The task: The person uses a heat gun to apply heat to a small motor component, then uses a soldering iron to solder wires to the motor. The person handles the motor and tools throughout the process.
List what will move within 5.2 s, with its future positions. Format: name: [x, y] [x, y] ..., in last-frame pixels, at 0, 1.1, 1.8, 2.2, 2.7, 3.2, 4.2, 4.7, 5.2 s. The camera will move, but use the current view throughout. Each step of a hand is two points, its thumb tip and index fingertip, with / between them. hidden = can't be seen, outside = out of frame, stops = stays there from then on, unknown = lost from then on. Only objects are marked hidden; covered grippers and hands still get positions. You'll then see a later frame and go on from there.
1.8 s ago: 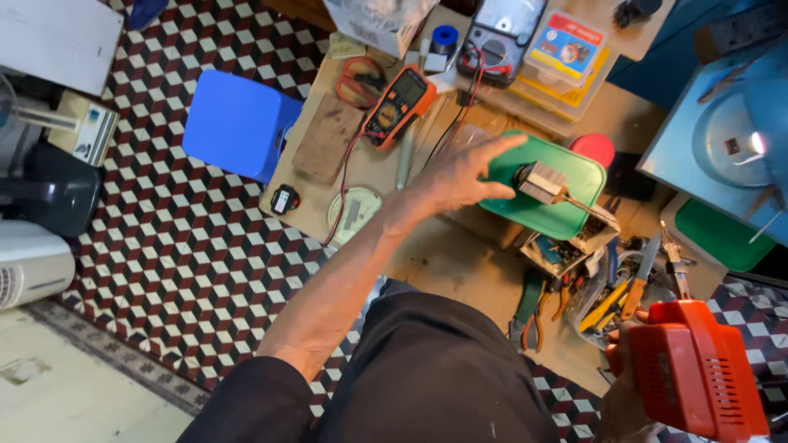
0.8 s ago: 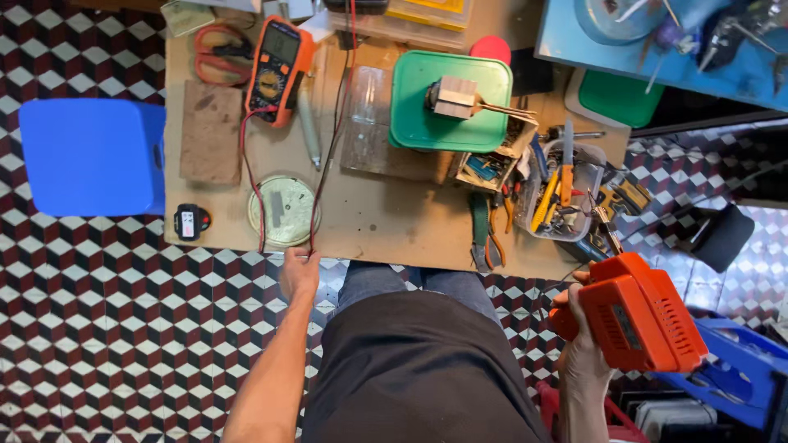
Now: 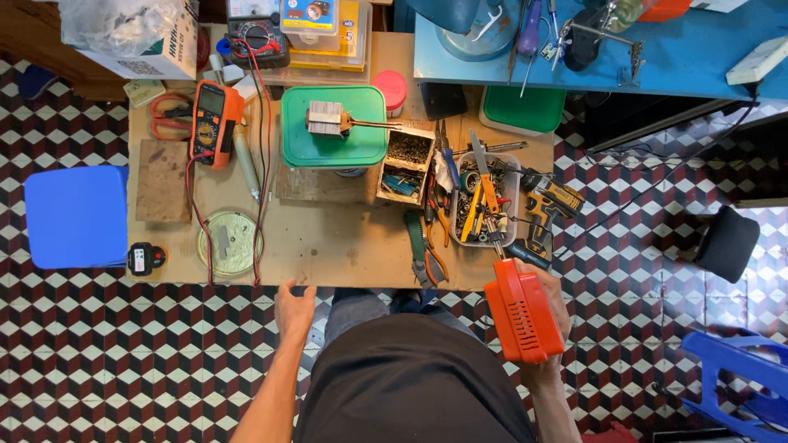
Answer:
orange soldering gun: [522, 310] [540, 279] [551, 245] [508, 218] [469, 143] [456, 127] [496, 178] [483, 167] [478, 177]
left hand: [314, 285]/[291, 279] [424, 231]/[432, 224] [430, 239]/[433, 231] [429, 218]/[439, 214] [446, 153]/[442, 135] [435, 133]/[427, 120] [453, 119]/[442, 112] [457, 136]/[443, 123] [456, 155]/[450, 133]
right hand: [515, 336]/[516, 327] [518, 305]/[522, 288] [529, 251]/[499, 251] [514, 204]/[478, 211] [484, 124]/[451, 127] [472, 106]/[435, 107] [483, 226]/[485, 202] [483, 161]/[475, 143] [460, 167]/[471, 134]

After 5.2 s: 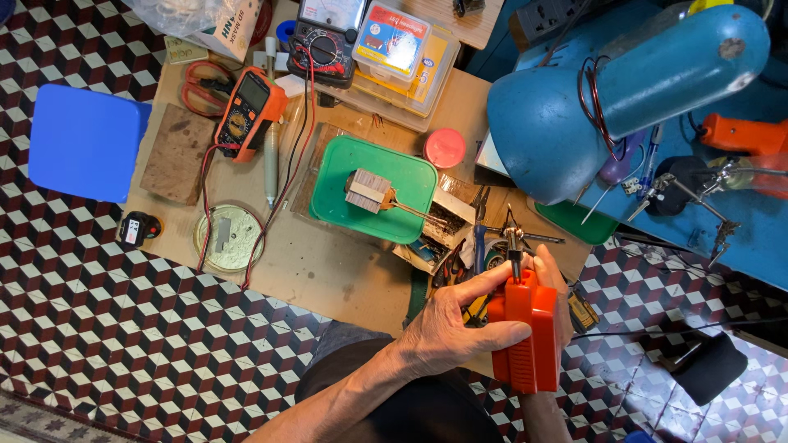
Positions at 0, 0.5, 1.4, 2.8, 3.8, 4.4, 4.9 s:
orange soldering gun: [526, 330] [575, 405] outside outside [475, 321] [480, 371] [488, 381]
blue spool of solder wire: [286, 33] [286, 33] [286, 33] [286, 33] [311, 45] [262, 57] [292, 335]
left hand: [518, 332]/[517, 263] [410, 283]/[414, 272] [414, 320]/[409, 316] [343, 284]/[346, 278] [322, 67]/[315, 32] [253, 52]/[261, 49] [288, 307]/[314, 303]
right hand: [509, 291]/[537, 264] [535, 377]/[558, 350] outside [482, 402]/[502, 383] [462, 293]/[479, 294] [472, 311]/[489, 313] [440, 390]/[447, 386]

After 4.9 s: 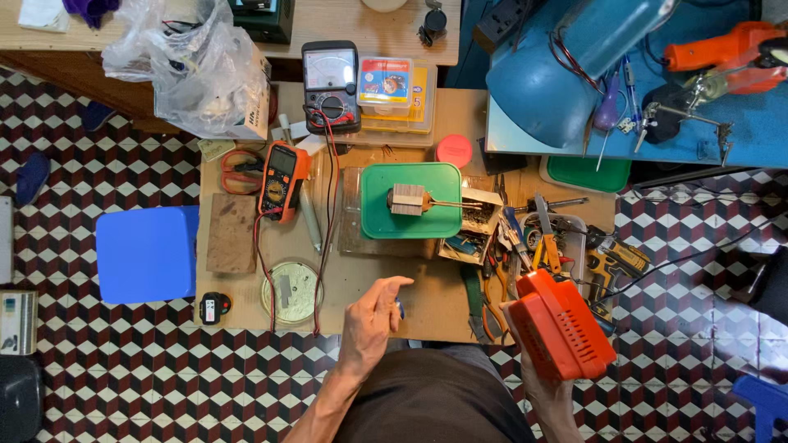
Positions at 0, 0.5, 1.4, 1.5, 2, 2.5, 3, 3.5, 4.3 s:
orange soldering gun: [560, 326] [624, 381] outside [628, 441] [578, 343] [559, 273] [552, 265] [547, 260] [544, 260]
blue spool of solder wire: [399, 309] [497, 379] [476, 374] [471, 379] [404, 271] [405, 184] [418, 187] stops
left hand: [388, 290]/[404, 284] [416, 335]/[418, 319] [477, 366]/[472, 363] [474, 361]/[472, 361] [387, 235]/[400, 220] [404, 200]/[401, 206] [409, 198]/[408, 207] stops
right hand: [522, 348]/[527, 346] [568, 369]/[577, 353] [581, 409]/[631, 404] [576, 401]/[626, 395] [527, 343]/[530, 331] [517, 288]/[514, 285] [512, 283]/[511, 277] [508, 278]/[508, 274] [504, 277]/[504, 274]

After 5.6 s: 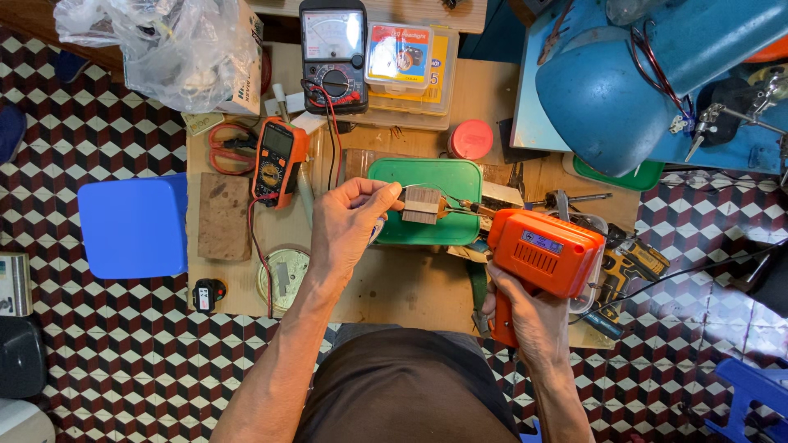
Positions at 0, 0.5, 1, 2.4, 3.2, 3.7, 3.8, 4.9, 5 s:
orange soldering gun: [542, 255] [542, 255] [543, 254] [542, 254] [546, 255] [548, 255] [550, 255] [597, 295] [613, 314]
blue spool of solder wire: [377, 228] [377, 227] [379, 227] [370, 227] [369, 230] [370, 230] [371, 230] [340, 242] [322, 258]
left hand: [395, 187]/[394, 193] [395, 189]/[395, 193] [397, 188]/[396, 194] [387, 180]/[387, 186] [387, 187]/[386, 190] [387, 188]/[388, 193] [388, 188]/[388, 193] [337, 189]/[341, 192] [307, 216]/[316, 219]
right hand: [496, 273]/[496, 267] [495, 273]/[495, 269] [496, 272]/[495, 267] [496, 273]/[494, 269] [498, 273]/[497, 268] [499, 271]/[499, 267] [500, 271]/[499, 266] [539, 293]/[542, 279] [552, 308]/[553, 290]

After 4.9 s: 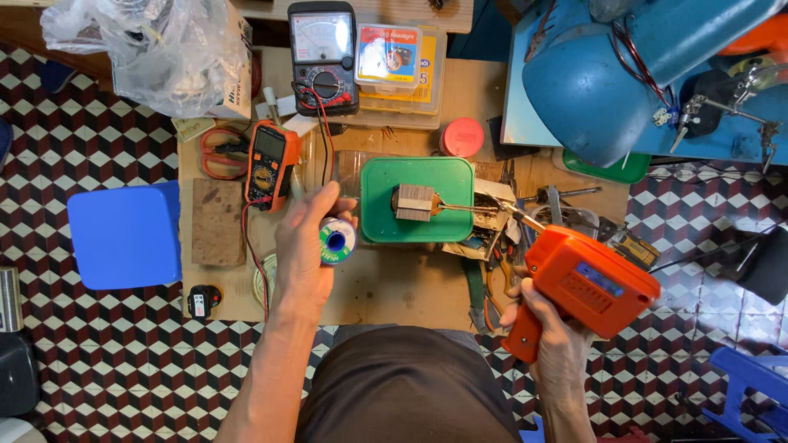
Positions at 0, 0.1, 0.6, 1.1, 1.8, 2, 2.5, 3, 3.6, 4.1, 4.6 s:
orange soldering gun: [586, 283] [602, 299] [621, 371] [588, 407] [578, 311] [577, 280] [558, 270] [575, 278] stops
small motor component with copper leads: [416, 203] [416, 203] [416, 203] [416, 203] [416, 203] [416, 203] [427, 212] [423, 241] [448, 228] [449, 221] [451, 223]
blue spool of solder wire: [335, 241] [317, 258] [344, 250] [341, 212] hidden hidden hidden hidden [374, 242] stops
left hand: [330, 189]/[334, 193] [300, 217]/[310, 220] [333, 231]/[336, 230] [360, 211]/[334, 187] [399, 247]/[372, 196] [447, 247]/[441, 180] [436, 240]/[444, 200] [443, 270]/[429, 237] [461, 251]/[445, 227] [457, 248]/[452, 208] [447, 236]/[451, 195]
right hand: [531, 285]/[533, 271] [545, 299]/[544, 281] [559, 368]/[559, 343] [531, 402]/[534, 377] [578, 339]/[620, 341] [577, 312]/[611, 310] [559, 298]/[594, 293] [569, 307]/[593, 298] [491, 251]/[499, 220] [480, 254]/[498, 204] [463, 259]/[506, 206]

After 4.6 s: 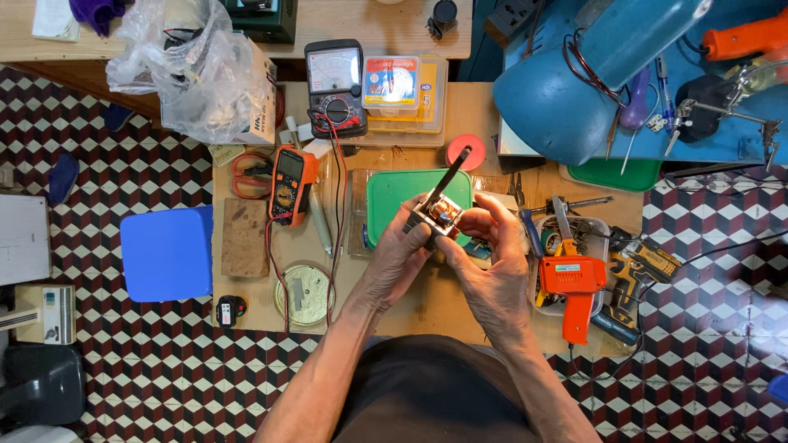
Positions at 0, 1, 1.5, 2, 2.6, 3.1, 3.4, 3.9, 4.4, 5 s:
small motor component with copper leads: [436, 218] [434, 225] [433, 211] [443, 196] [443, 186] [448, 185] stops
left hand: [423, 225]/[435, 193] [411, 210]/[449, 217] [412, 212]/[441, 197] [408, 178]/[447, 176] [425, 157]/[454, 148] [436, 158]/[452, 144] [440, 160]/[455, 147] [440, 161]/[455, 147] [437, 157]/[455, 148] [434, 152]/[454, 164]
right hand: [439, 246]/[475, 197] [462, 223]/[461, 208] [454, 224]/[458, 213] [463, 208]/[470, 196] [467, 203]/[470, 192] [478, 193]/[474, 178] stops

